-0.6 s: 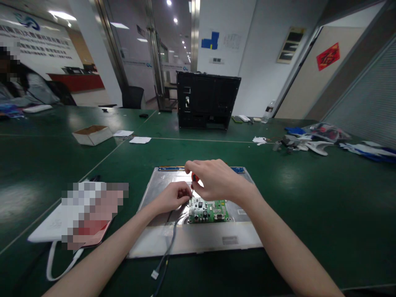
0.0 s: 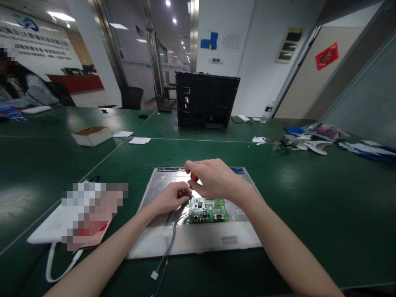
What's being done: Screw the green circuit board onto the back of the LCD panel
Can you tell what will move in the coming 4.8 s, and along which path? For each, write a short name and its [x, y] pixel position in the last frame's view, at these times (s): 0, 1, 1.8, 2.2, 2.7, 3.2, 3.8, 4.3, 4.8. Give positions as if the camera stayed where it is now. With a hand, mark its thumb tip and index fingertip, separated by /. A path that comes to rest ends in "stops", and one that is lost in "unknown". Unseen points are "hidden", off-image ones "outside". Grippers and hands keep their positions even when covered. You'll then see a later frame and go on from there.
right hand: [193, 180]/[191, 176] [193, 180]/[193, 176] [193, 184]/[192, 178] [183, 179]/[191, 174] [188, 177]/[191, 172] [182, 175]/[192, 174] [182, 178]/[191, 176] [192, 180]/[186, 171] [187, 177]/[189, 172]

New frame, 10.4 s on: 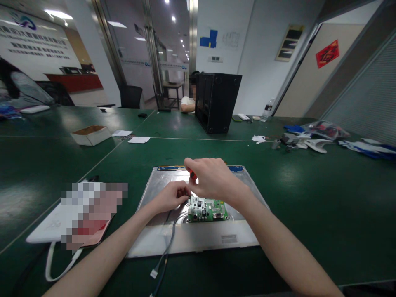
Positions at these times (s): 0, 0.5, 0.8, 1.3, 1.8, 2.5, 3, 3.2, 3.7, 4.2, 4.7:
right hand: [190, 180]/[190, 173] [193, 180]/[190, 174] [184, 175]/[195, 175] [182, 176]/[193, 173] [189, 181]/[191, 173] [183, 178]/[192, 172] [185, 177]/[191, 171] [190, 181]/[188, 173] [187, 182]/[189, 174] [185, 178]/[188, 171] [187, 177]/[188, 168]

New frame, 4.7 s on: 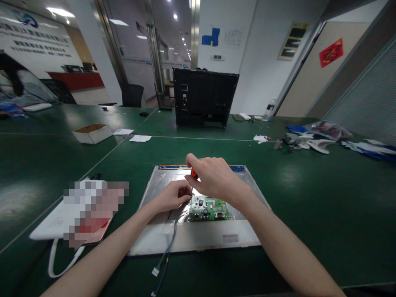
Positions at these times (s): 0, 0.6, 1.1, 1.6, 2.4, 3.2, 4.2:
orange-handled screwdriver: [194, 175] [193, 175] [194, 174] [194, 174] [202, 167] [200, 168] [208, 166]
left hand: [190, 197]/[191, 196] [191, 196]/[193, 196] [191, 196]/[193, 197] [192, 197]/[194, 197] [186, 190]/[192, 189] [184, 186]/[186, 189] [190, 211]/[192, 212]
right hand: [189, 176]/[190, 168] [193, 177]/[189, 170] [194, 175]/[190, 167] [191, 174]/[190, 167] [198, 164]/[198, 157] [197, 167]/[197, 160] [202, 167]/[203, 159]

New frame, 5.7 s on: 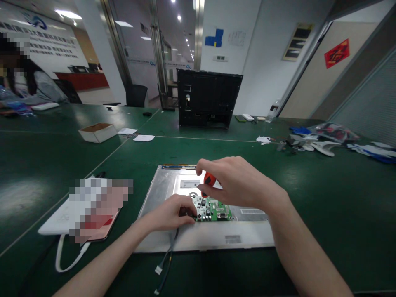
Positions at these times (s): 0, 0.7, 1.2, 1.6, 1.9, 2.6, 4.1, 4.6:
orange-handled screwdriver: [209, 181] [207, 185] [200, 193] [198, 193] [198, 193] [196, 195] stops
right hand: [204, 185]/[200, 177] [202, 190]/[197, 181] [196, 199]/[191, 192] [195, 199]/[191, 192] [193, 200]/[190, 192] [193, 201]/[191, 197] [191, 203]/[193, 198] [194, 203]/[197, 200]

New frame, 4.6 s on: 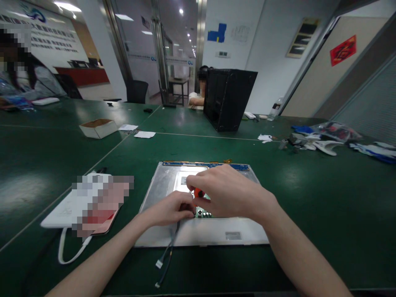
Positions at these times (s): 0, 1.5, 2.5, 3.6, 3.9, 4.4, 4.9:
right hand: [195, 199]/[198, 196] [199, 201]/[195, 193] [198, 204]/[198, 197] [198, 201]/[197, 194] [194, 195]/[192, 189] [198, 197]/[192, 192] [198, 197]/[191, 189]

